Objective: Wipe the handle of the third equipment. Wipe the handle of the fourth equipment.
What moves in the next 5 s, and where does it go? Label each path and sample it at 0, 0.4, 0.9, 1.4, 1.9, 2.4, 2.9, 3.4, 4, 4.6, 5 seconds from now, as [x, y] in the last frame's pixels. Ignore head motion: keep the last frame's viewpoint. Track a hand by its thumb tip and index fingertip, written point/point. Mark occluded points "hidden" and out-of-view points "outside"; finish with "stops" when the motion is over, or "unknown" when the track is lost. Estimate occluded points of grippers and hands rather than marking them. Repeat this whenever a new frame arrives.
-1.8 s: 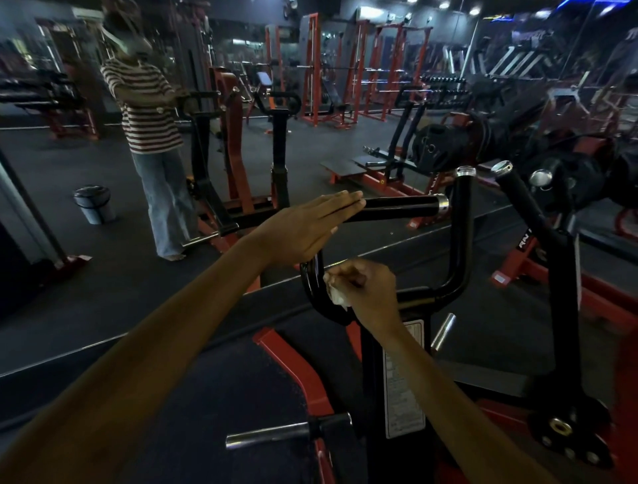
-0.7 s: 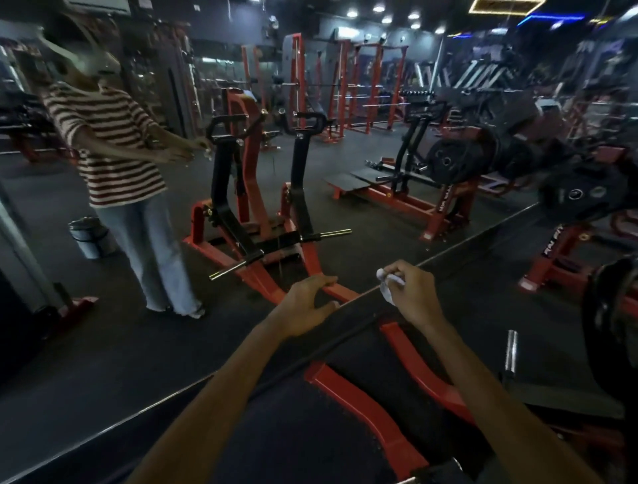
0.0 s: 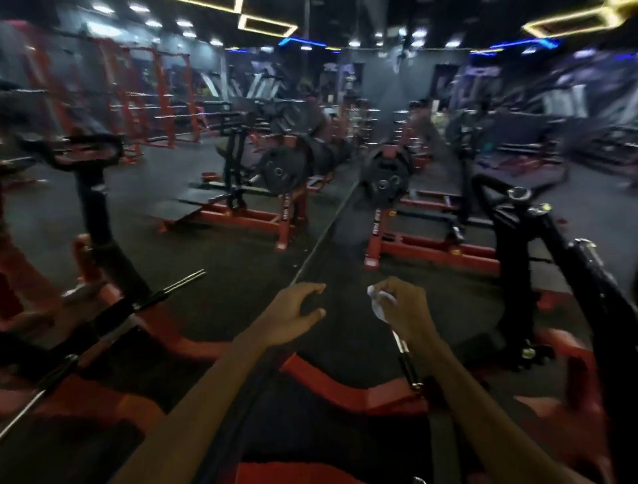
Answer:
crumpled white wipe: [379, 303] [428, 306] [490, 309] [516, 298] [522, 236] [546, 216] [575, 299] [548, 257] [534, 223] [556, 261] [556, 276]
left hand: [325, 308]/[327, 283] [378, 289]/[391, 269] [451, 284]/[469, 268] [484, 276]/[505, 263] [504, 217]/[523, 208] [519, 216]/[545, 200] [522, 219]/[546, 202] [524, 220]/[547, 202] [521, 216]/[544, 201] [533, 217]/[550, 204] [524, 221]/[546, 200]
right hand: [379, 297]/[379, 297] [444, 308]/[435, 304] [502, 319]/[493, 308] [527, 296]/[519, 291] [529, 233]/[534, 229] [535, 223]/[549, 219] [580, 292]/[590, 303] [559, 254]/[570, 255] [527, 231]/[535, 218] [550, 266]/[556, 266] [576, 327]/[582, 321]

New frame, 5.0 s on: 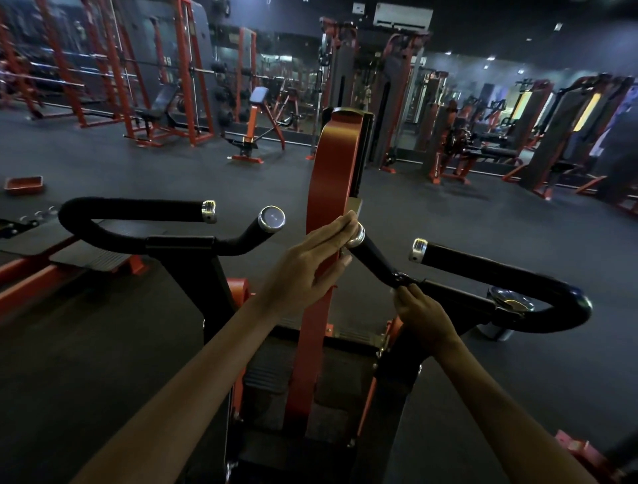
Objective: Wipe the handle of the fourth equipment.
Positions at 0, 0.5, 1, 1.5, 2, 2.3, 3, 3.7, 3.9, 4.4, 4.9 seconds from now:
crumpled white wipe: [402, 286] [465, 312] [458, 264] [461, 271] [450, 264] [490, 284] [550, 320] [435, 269] [434, 269] [557, 327] [525, 329]
left hand: [347, 257]/[350, 219] [405, 341]/[414, 306] [439, 312]/[449, 285] [431, 309]/[440, 284] [425, 274]/[436, 238] [423, 269]/[437, 235] [471, 273]/[486, 245] [425, 261]/[435, 231] [424, 262]/[435, 232] [500, 291]/[548, 269] [486, 289]/[537, 268]
right hand: [406, 304]/[397, 295] [465, 325]/[467, 307] [455, 283]/[453, 264] [465, 277]/[464, 274] [451, 277]/[456, 263] [494, 287]/[494, 294] [549, 313]/[560, 311] [428, 278]/[428, 273] [430, 279]/[431, 272] [562, 324]/[565, 320] [523, 335]/[527, 331]

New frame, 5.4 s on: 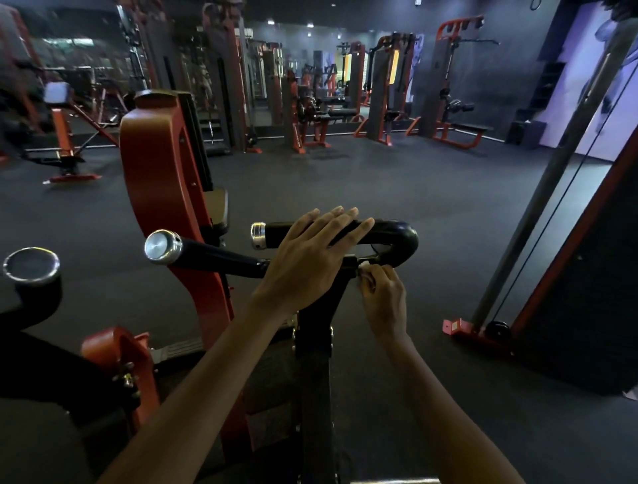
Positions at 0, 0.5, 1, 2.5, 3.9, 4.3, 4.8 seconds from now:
crumpled white wipe: [364, 267] [298, 287] [157, 411] outside outside outside outside
left hand: [339, 249]/[361, 216] [272, 313]/[264, 285] outside outside outside outside unknown
right hand: [361, 275]/[359, 268] [302, 290]/[302, 283] [142, 411]/[141, 404] outside outside outside outside

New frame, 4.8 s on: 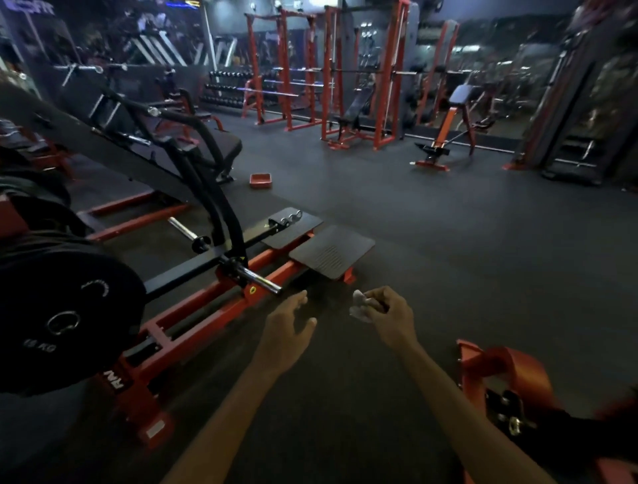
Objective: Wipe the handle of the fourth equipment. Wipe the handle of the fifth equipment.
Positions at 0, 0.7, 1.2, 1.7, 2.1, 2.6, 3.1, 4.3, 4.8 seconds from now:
crumpled white wipe: [360, 305] [420, 218] [530, 230] outside outside outside hidden outside outside
left hand: [314, 315]/[307, 286] [379, 206]/[380, 193] [485, 194]/[496, 183] [592, 226]/[615, 217] outside outside outside outside outside
right hand: [363, 303]/[365, 297] [425, 218]/[425, 215] [536, 232]/[537, 228] outside outside outside outside outside outside

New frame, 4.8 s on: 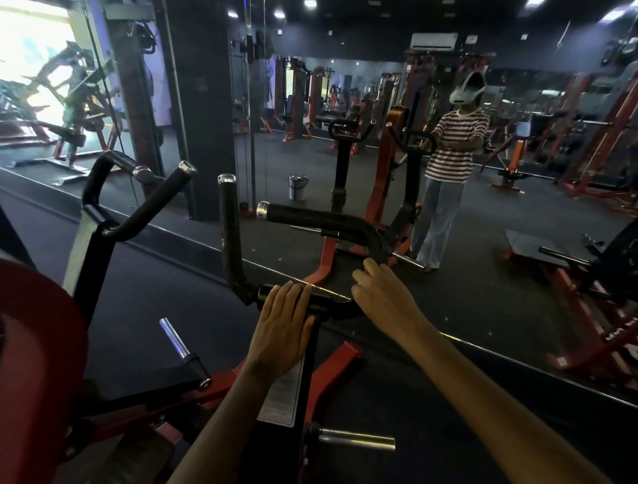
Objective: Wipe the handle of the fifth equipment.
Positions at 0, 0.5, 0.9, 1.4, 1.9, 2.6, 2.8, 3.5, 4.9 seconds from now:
crumpled white wipe: [363, 295] [376, 300] [337, 329] [382, 299] [370, 278] [375, 273] [369, 294] [388, 264] hidden
right hand: [362, 296]/[362, 295] [376, 305]/[376, 298] [338, 322]/[349, 320] [381, 296]/[392, 288] [374, 283]/[370, 274] [379, 284]/[374, 272] [369, 307]/[364, 292] [390, 272]/[391, 271] [356, 277]/[350, 269]

